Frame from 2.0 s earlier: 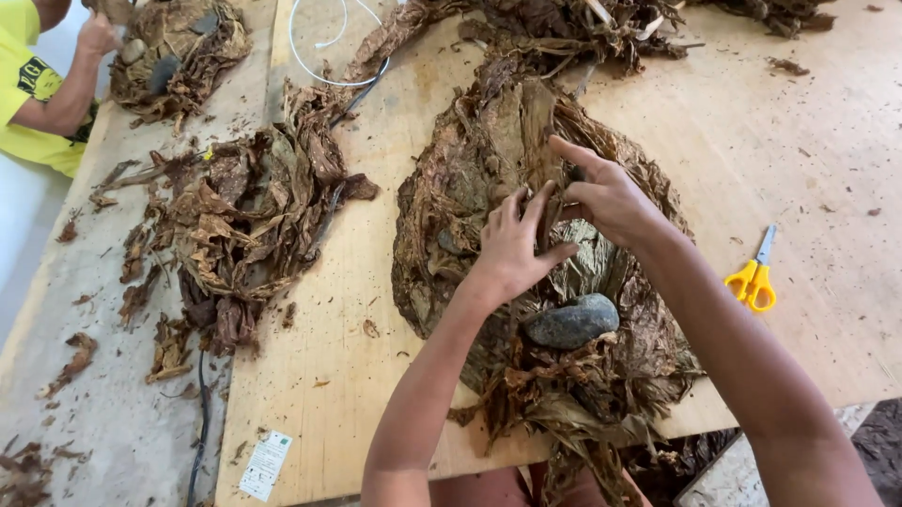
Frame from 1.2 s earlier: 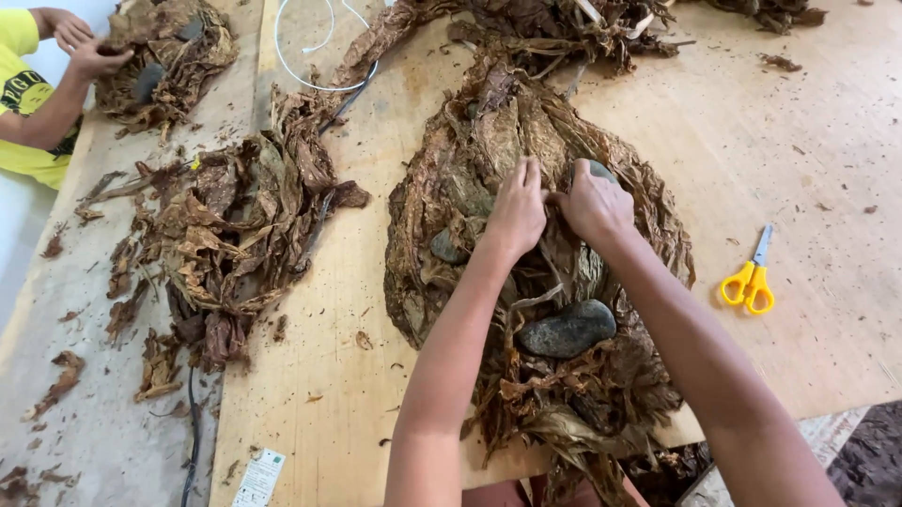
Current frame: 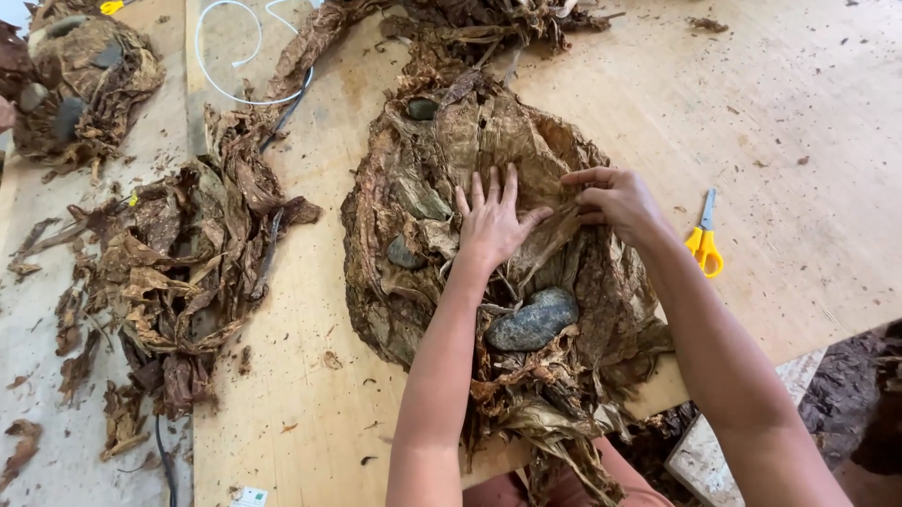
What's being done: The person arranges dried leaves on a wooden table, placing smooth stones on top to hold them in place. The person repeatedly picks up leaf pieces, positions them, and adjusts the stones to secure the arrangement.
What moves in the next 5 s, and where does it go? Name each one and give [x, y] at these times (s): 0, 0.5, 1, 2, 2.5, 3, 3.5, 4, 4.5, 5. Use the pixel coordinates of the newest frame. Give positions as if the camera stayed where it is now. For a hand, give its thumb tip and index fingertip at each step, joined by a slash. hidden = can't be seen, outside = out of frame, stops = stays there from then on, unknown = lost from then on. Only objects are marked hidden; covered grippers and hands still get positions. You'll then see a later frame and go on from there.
round smooth gray stone: [548, 170] [543, 170] [538, 171] [558, 168] [545, 148] [517, 150] [534, 166] [546, 177] [540, 185] [540, 185]
large dried brown leaf: [536, 190] [530, 183] [476, 182] [512, 169] [505, 177] [498, 174] [501, 171] [506, 173] [489, 208] [485, 225]
left hand: [551, 211]/[512, 167] [551, 217]/[514, 170] [533, 207]/[502, 173] [538, 215]/[507, 180] [535, 209]/[511, 176] [540, 212]/[515, 179] [546, 221]/[518, 178] [562, 235]/[521, 176] [481, 304]/[477, 285] [481, 337]/[471, 315]
right hand: [575, 199]/[564, 176] [573, 216]/[553, 184] [527, 220]/[481, 213] [573, 191]/[536, 132] [550, 148]/[556, 125] [520, 172]/[530, 136] [520, 195]/[543, 159] [535, 203]/[550, 174] [551, 268]/[527, 263] [555, 284]/[545, 280]

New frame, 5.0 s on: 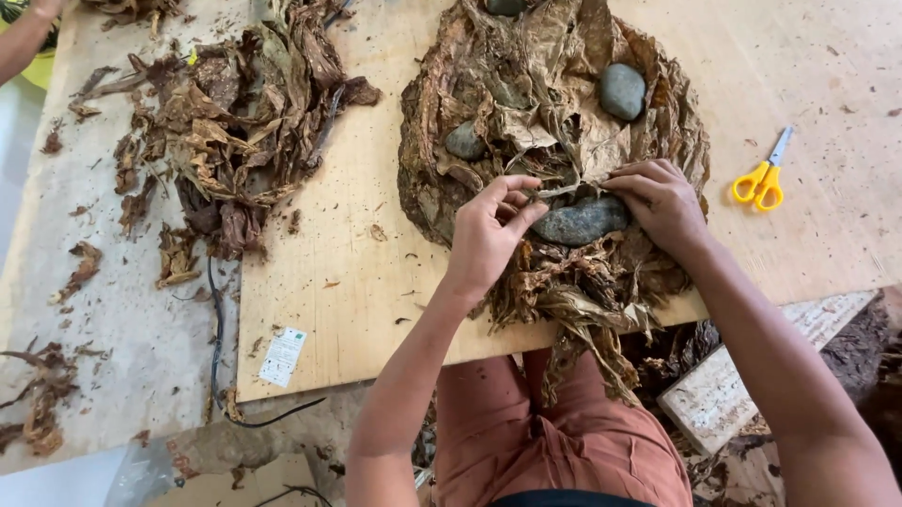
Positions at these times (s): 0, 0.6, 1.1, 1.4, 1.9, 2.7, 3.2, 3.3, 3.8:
large dried brown leaf: [567, 110] [563, 107] [552, 74] [563, 73] [560, 67] [548, 45] [557, 32] [557, 32] [570, 59]
left hand: [545, 214]/[540, 191] [498, 145]/[498, 143] [519, 44]/[503, 46] [536, 31]/[513, 27] outside outside outside outside outside
right hand: [616, 191]/[607, 184] [626, 140]/[608, 130] [539, 129]/[539, 93] [542, 132]/[541, 97] [541, 133]/[539, 100] stops

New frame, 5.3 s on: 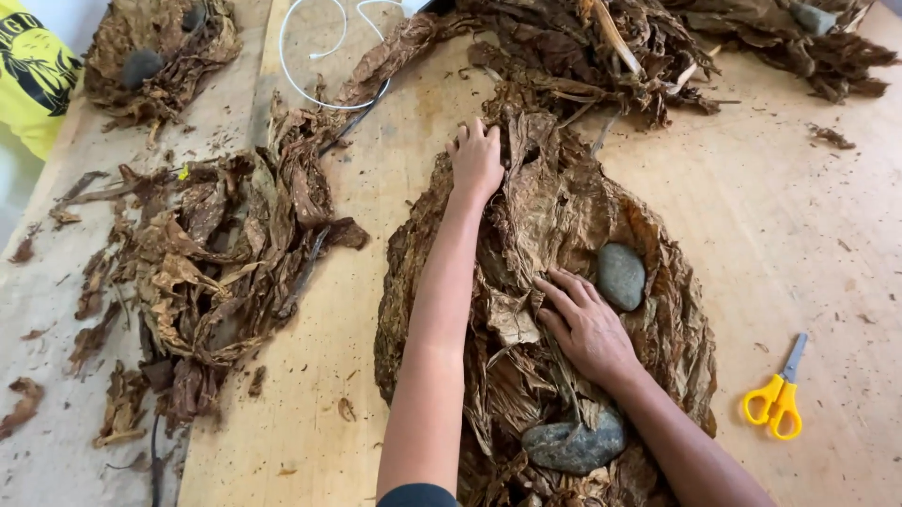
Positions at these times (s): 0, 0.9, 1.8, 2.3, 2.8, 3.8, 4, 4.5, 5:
long narrow gray stone: hidden [528, 156] [508, 187] stops
small speckled gray stone: [451, 326] [451, 326] [451, 326] [451, 326] [451, 326] [456, 309] [460, 305] [419, 307] [434, 353]
large dried brown leaf: [552, 237] [559, 245] [538, 292] [541, 301] [534, 306] [516, 298] [517, 298] [518, 269] [513, 290]
left hand: [488, 158]/[495, 138] [521, 171]/[502, 146] [485, 353]/[486, 328] [501, 364]/[495, 365] [468, 338]/[441, 323] [491, 382]/[504, 390] [499, 380]/[507, 383] [441, 334]/[431, 304] [406, 324]/[402, 304]
right hand: [538, 315]/[535, 282] [538, 310]/[535, 278] [559, 355]/[554, 330] [569, 375]/[561, 357] [570, 362]/[565, 355] [474, 333]/[455, 296] [477, 337]/[465, 289] [425, 343]/[427, 287] [429, 397]/[437, 320]

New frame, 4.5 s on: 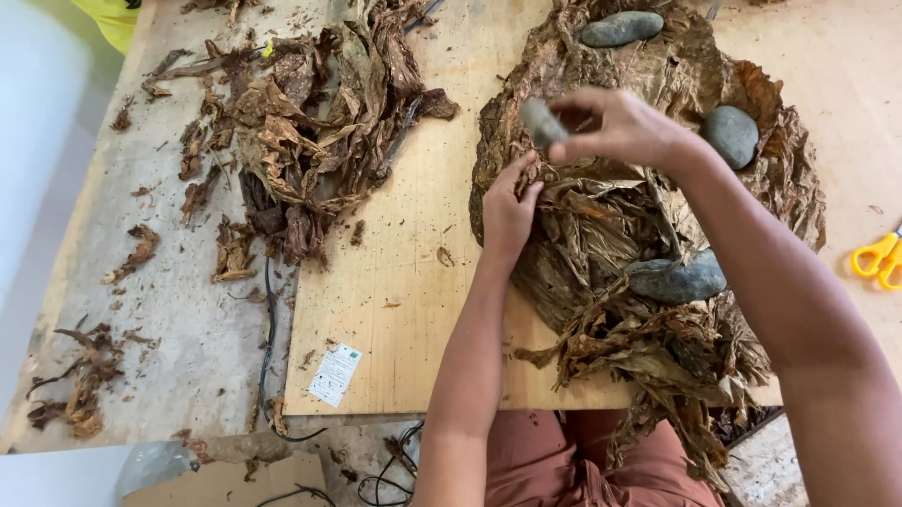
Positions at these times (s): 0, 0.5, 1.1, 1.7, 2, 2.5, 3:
small speckled gray stone: [543, 127] [545, 183] stops
large dark oblong stone: [676, 277] [676, 277] [676, 277] [654, 273] [658, 268] [662, 269] [652, 253]
large dried brown leaf: [634, 106] [637, 114] [642, 124] [653, 144] [653, 144] [666, 148] [655, 149]
left hand: [537, 186]/[532, 153] [512, 164]/[511, 142] [509, 178]/[495, 146] [620, 238]/[608, 187] [617, 284]/[599, 266] [611, 287]/[611, 278] [625, 309]/[623, 308]
right hand: [552, 154]/[545, 117] [547, 213]/[543, 161] [545, 202]/[545, 143] [654, 309]/[655, 254] [668, 301]/[673, 255] [659, 306]/[669, 256] [645, 277]/[657, 235]

